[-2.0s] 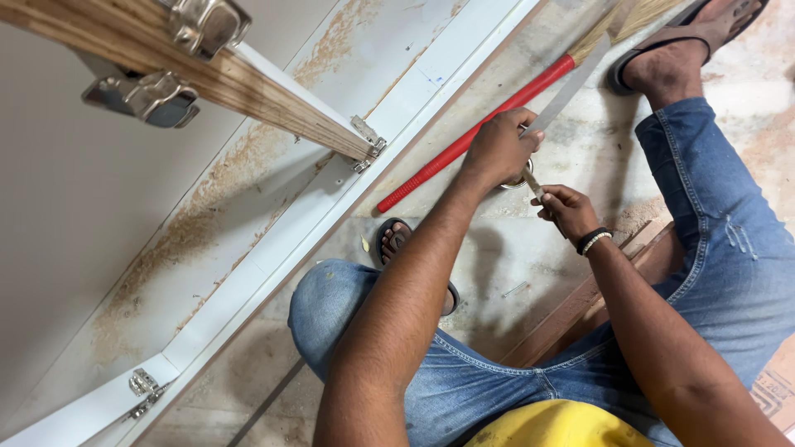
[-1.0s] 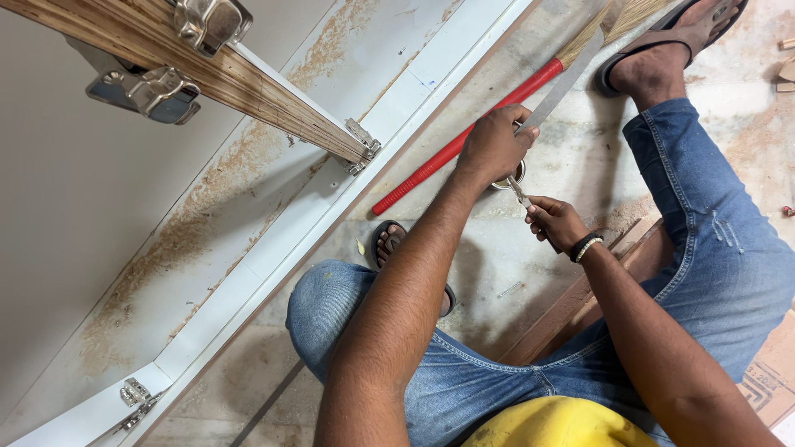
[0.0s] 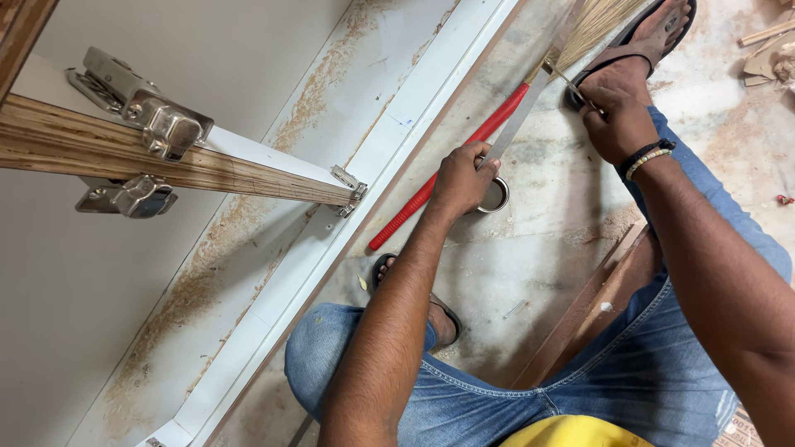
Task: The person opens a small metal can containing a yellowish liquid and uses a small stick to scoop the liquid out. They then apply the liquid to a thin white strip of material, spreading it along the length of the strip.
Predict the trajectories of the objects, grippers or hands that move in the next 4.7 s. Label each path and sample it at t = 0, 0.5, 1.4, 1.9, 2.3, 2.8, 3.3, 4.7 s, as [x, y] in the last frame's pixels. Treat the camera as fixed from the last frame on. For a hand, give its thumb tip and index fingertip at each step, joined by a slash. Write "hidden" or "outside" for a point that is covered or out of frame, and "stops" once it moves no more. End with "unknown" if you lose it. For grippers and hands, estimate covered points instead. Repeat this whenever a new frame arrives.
small flat applicator stick: [575, 91] [563, 103] [562, 115] [592, 123] [566, 83] [545, 101] [534, 135] [536, 129]
right hand: [587, 108]/[578, 91] [579, 126]/[575, 106] [583, 119]/[568, 134] [602, 124]/[582, 128] [577, 87]/[569, 86] [559, 107]/[551, 104] [545, 157]/[544, 144] [535, 136]/[532, 127]

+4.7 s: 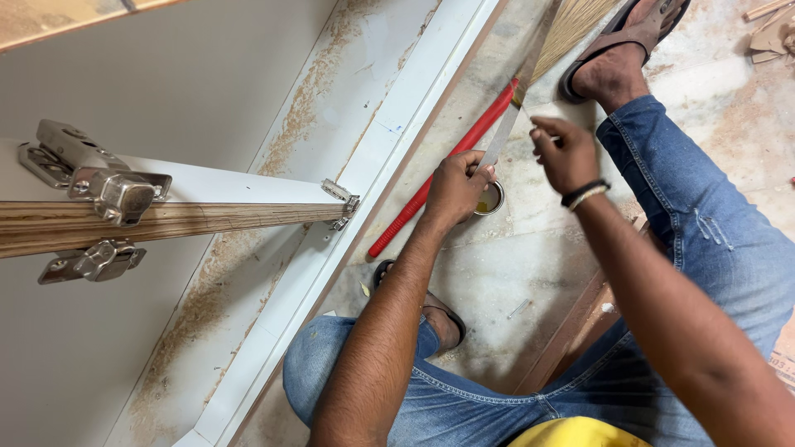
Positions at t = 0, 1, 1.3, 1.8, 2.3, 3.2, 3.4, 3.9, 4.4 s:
small flat applicator stick: [537, 127] [536, 115] [527, 125] [549, 135] [530, 124] [567, 180] [567, 152] [538, 124] [524, 161]
long thin white edge-banding strip: [504, 128] [503, 134] [502, 131] [508, 131] [506, 134] [510, 135] [508, 135] [508, 139] [511, 142]
right hand: [535, 135]/[532, 125] [556, 125]/[543, 121] [534, 141]/[529, 129] [563, 171]/[558, 155] [551, 143]/[540, 134] [566, 206]/[572, 189] [577, 171]/[573, 164] [559, 145]/[551, 137] [534, 191]/[535, 178]

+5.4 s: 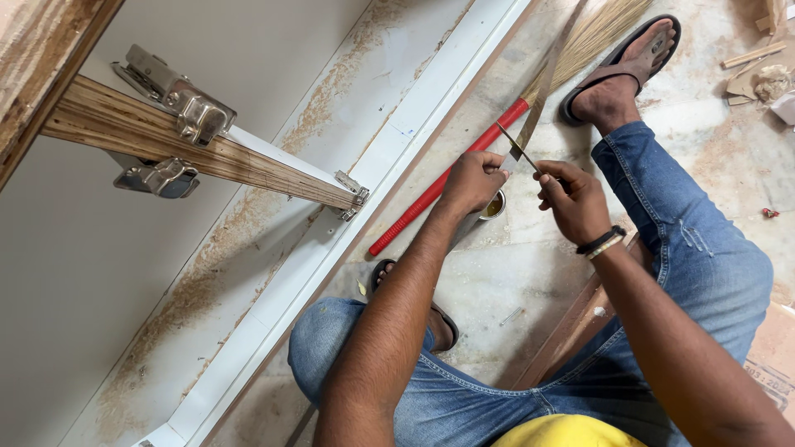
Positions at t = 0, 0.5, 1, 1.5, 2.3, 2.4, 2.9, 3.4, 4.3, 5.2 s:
small flat applicator stick: [523, 154] [532, 201] [535, 155] [518, 166] [532, 163] [525, 172] [511, 217] [511, 210] [545, 173] [517, 158]
long thin white edge-banding strip: [517, 150] [519, 153] [513, 154] [508, 166] [508, 170] [508, 173] [502, 173] [509, 169] [498, 167] [503, 168]
left hand: [508, 175]/[501, 164] [499, 184]/[492, 159] [501, 179]/[496, 171] [496, 184]/[497, 160] [494, 185]/[478, 140] [494, 185]/[478, 140] [495, 155]/[473, 141] [469, 127]/[476, 142] [476, 208]/[476, 212] [488, 201]/[488, 205]
right hand: [542, 179]/[536, 169] [543, 226]/[541, 211] [548, 176]/[544, 169] [518, 202]/[524, 185] [547, 188]/[543, 179] [539, 195]/[535, 187] [510, 245]/[519, 229] [510, 229]/[512, 214] [553, 194]/[548, 186] [534, 170]/[527, 168]

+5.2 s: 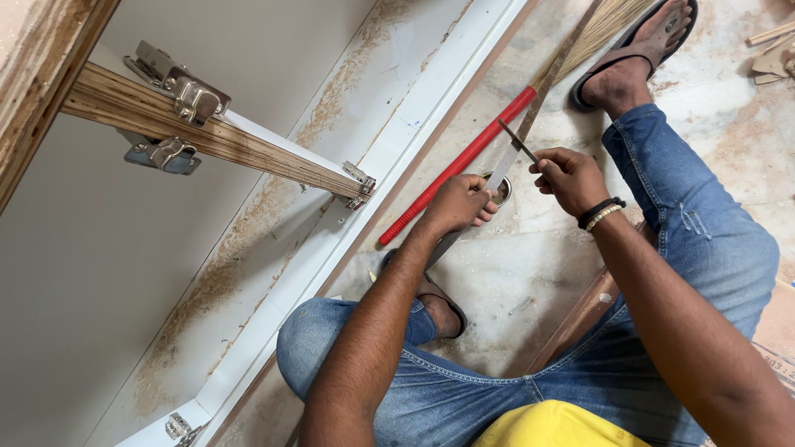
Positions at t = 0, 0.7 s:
small flat applicator stick: [524, 149] [544, 158]
right hand: [541, 161]/[534, 160] [556, 185]/[552, 177]

